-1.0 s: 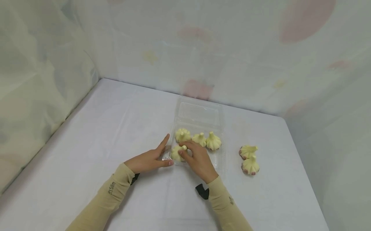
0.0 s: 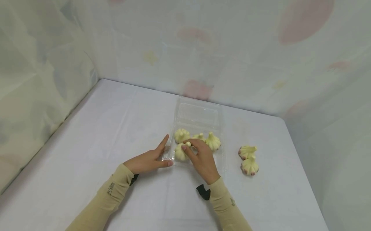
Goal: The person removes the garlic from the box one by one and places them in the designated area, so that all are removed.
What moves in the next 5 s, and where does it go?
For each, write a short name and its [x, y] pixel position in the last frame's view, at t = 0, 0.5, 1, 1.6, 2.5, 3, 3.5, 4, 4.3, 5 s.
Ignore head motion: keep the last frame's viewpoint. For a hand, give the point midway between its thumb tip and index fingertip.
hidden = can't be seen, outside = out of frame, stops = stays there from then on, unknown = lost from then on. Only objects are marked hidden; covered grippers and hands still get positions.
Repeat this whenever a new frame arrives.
white garlic bulb: [181, 151] [184, 150] [189, 146] [196, 145] [215, 145] [224, 142] [231, 144] [238, 145] [241, 146] [248, 155]
right hand: [178, 146] [181, 143] [187, 139] [195, 137] [215, 137] [225, 135] [234, 136] [242, 138] [245, 138] [254, 149]

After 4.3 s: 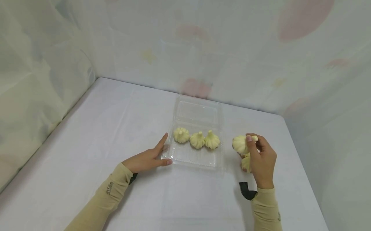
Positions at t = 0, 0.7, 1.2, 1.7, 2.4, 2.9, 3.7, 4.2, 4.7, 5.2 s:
white garlic bulb: [241, 144] [250, 154] [254, 163] [254, 170] [251, 179] [247, 183] [249, 187] stops
right hand: [244, 136] [253, 147] [259, 156] [258, 163] [254, 170] [251, 172] [251, 169] [253, 163] [252, 155] [246, 144]

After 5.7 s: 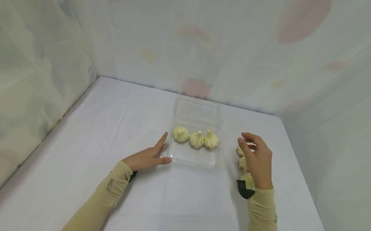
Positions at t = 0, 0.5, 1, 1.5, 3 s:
right hand: [238, 137] [233, 132] [223, 128] [217, 129] [208, 126]

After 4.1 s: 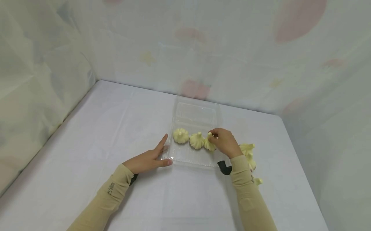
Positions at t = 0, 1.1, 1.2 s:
white garlic bulb: [210, 143] [211, 137] [213, 135]
right hand: [205, 136] [210, 130] [212, 128]

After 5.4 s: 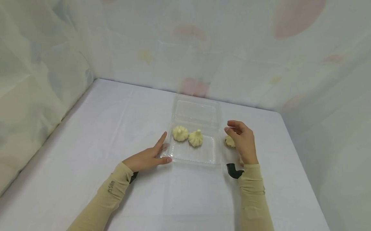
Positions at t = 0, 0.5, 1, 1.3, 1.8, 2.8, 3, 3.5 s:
white garlic bulb: [195, 139] [195, 139] [195, 139] [195, 139] [194, 139] [203, 134] [208, 134] [222, 132]
right hand: [223, 126] [213, 129] [198, 132] [195, 133] [194, 134] [203, 130] [209, 129] [224, 127]

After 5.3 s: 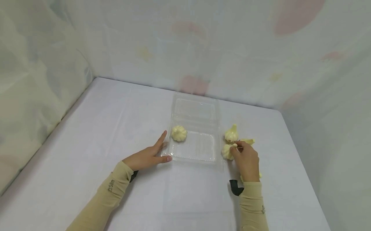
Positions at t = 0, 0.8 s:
right hand: [230, 145] [232, 131]

